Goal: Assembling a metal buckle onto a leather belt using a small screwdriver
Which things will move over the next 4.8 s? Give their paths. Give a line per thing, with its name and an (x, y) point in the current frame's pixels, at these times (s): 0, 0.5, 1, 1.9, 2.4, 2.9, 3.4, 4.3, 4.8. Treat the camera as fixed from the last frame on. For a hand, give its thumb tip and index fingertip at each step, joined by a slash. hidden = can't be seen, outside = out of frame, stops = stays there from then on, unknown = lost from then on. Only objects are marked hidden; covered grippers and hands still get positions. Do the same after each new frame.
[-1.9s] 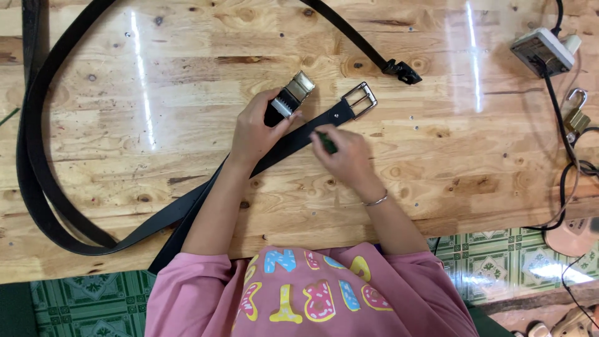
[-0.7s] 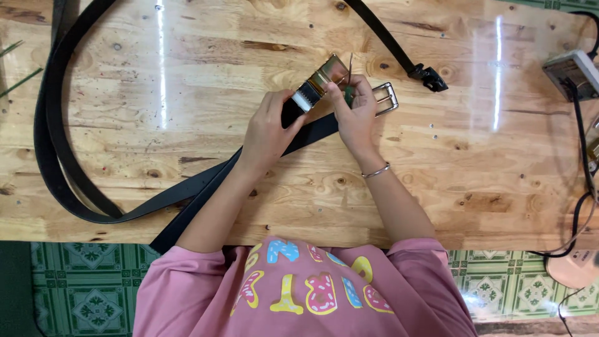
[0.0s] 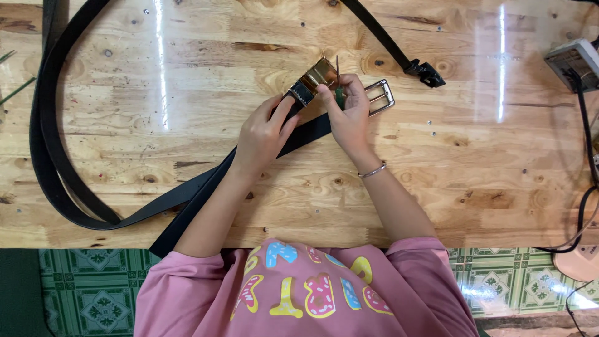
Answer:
small green-handled screwdriver: (339, 90) (339, 89) (344, 89) (384, 52) (425, 99) (387, 108) (379, 109) (367, 103) (367, 101)
black belt with gold clamp buckle: (221, 170) (223, 167) (245, 159) (236, 131) (227, 144) stops
black belt with silver pin buckle: (168, 200) (168, 200) (168, 200) (168, 200) (168, 200) (182, 184) (179, 182) (163, 194) (165, 192)
left hand: (298, 114)/(294, 100) (300, 112)/(304, 94) (311, 97)/(315, 83) (265, 49)/(273, 44) (344, 125)/(335, 90) (353, 123)/(340, 102) (351, 123)/(339, 103) stops
right hand: (319, 84)/(331, 84) (319, 85)/(329, 84) (327, 86)/(335, 89) (384, 68)/(411, 39) (420, 97)/(418, 89) (380, 106)/(407, 97) (377, 107)/(395, 98) (361, 98)/(374, 85) (375, 97)/(372, 86)

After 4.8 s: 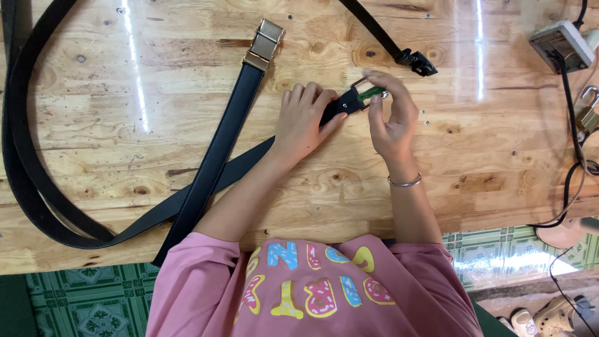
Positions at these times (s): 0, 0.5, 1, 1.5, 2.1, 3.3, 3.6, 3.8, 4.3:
black belt with silver pin buckle: (168, 209) (163, 209) (165, 209) (163, 210) (159, 212) (182, 223) (186, 226) stops
right hand: (374, 90)/(371, 78) (364, 92)/(377, 77) (372, 97)/(371, 80) (368, 92)/(383, 79) (371, 93)/(376, 79) (369, 93)/(381, 77) (364, 95)/(379, 78) (373, 91)/(402, 68) (376, 93)/(386, 77)

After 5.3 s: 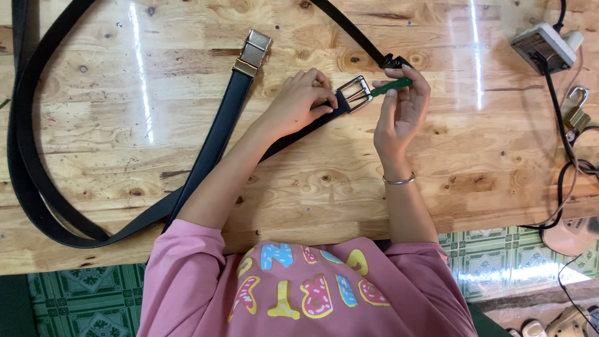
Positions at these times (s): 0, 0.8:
small green-handled screwdriver: (382, 90) (358, 101)
left hand: (332, 112)/(329, 108) (314, 95)/(308, 91)
right hand: (395, 90)/(407, 69) (335, 117)/(343, 96)

